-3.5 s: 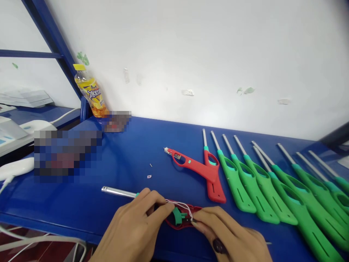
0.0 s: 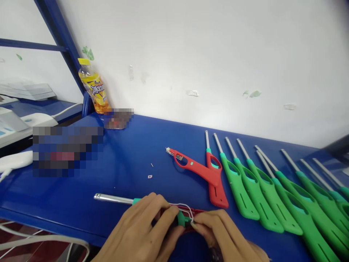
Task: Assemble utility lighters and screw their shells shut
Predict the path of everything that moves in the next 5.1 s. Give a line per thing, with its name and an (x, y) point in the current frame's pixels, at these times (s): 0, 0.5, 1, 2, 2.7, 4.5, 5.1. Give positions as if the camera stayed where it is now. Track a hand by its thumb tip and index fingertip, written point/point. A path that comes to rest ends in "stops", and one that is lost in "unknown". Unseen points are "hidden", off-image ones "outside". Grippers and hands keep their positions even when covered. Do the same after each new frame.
left hand: (172, 219)/(179, 216) (170, 222)/(180, 221) (174, 222)/(181, 215) (172, 221)/(182, 217) (171, 220)/(180, 222) (139, 168)/(148, 166) (114, 145)/(113, 143)

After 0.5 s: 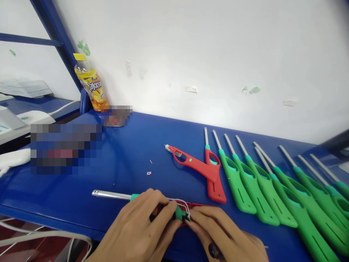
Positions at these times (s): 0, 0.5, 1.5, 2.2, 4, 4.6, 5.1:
dark-handled screwdriver: hidden hidden (214, 251) (215, 249) hidden hidden (279, 189)
left hand: (169, 217)/(179, 215) (172, 217)/(180, 210) (171, 216)/(181, 212) (170, 215)/(179, 217) (138, 165)/(147, 163) (112, 143)/(112, 140) (141, 162)/(151, 162)

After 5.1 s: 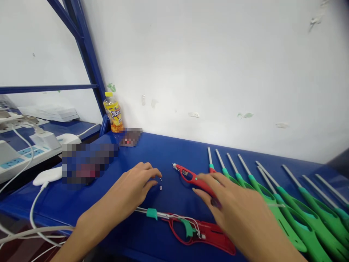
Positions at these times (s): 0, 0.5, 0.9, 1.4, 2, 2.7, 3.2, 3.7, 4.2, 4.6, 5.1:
open red lighter body with metal nozzle: (184, 226) (184, 226) (184, 226) (184, 226) (184, 226) (184, 226) (184, 226) (184, 226) (184, 226) (192, 229) (191, 225)
red lighter shell half: (204, 186) (204, 170) (208, 174) stops
clear gas tank with white valve: (183, 171) (183, 171) (179, 168) (184, 170) (179, 173) (174, 176) (173, 177) (172, 180) (188, 164) (188, 165) (217, 204)
small white valve lever: (161, 188) (161, 188) (162, 184) (164, 179) (169, 169) (171, 173) (171, 176) (177, 168) (182, 161) (183, 161) hidden
dark-handled screwdriver: (275, 205) (245, 173) (215, 171) (191, 176) (188, 184) (185, 190) (221, 180) (216, 181) (196, 177) (196, 178) (227, 216)
left hand: (155, 179)/(162, 180) (158, 178)/(163, 182) (158, 184)/(163, 187) (167, 173)/(168, 177) (171, 165)/(165, 165) (171, 167)/(168, 177) (175, 172)/(166, 179) (171, 182)/(164, 188) (167, 170)/(171, 170) (193, 219)/(200, 224) (183, 224)/(192, 211)
right hand: (200, 190)/(198, 179) (196, 170)/(198, 162) (178, 171)/(181, 163) (186, 172)/(182, 166) (179, 176)/(175, 173) (179, 179)/(173, 178) (187, 184)/(175, 178) (183, 185)/(176, 183) (188, 165)/(187, 163) (191, 166)/(188, 166) (219, 199)/(206, 198)

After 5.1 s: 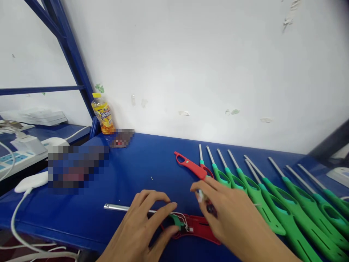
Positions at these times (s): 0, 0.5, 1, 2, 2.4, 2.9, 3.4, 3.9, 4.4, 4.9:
clear gas tank with white valve: (203, 198) (197, 238) (199, 241) (187, 224) (187, 224) (209, 216) (202, 216) (194, 216) (195, 217) (192, 216)
small white valve lever: hidden hidden hidden hidden hidden (200, 217) (192, 213) (185, 210) stops
dark-handled screwdriver: (211, 209) (238, 205) (234, 204) (226, 204) (226, 204) (225, 227) (219, 233) (213, 239) stops
left hand: (170, 220)/(178, 207) (164, 222)/(174, 218) (164, 221)/(174, 218) (163, 218)/(173, 218) (168, 206)/(176, 215) (172, 208)/(185, 209) (173, 206)/(187, 204) (174, 211)/(185, 211) (175, 210)/(185, 213) (173, 213)/(185, 214)
right hand: (205, 194)/(193, 193) (203, 215)/(190, 224) (202, 213)/(190, 224) (180, 206)/(180, 212) (185, 207)/(179, 209) (224, 215)/(197, 195) unknown

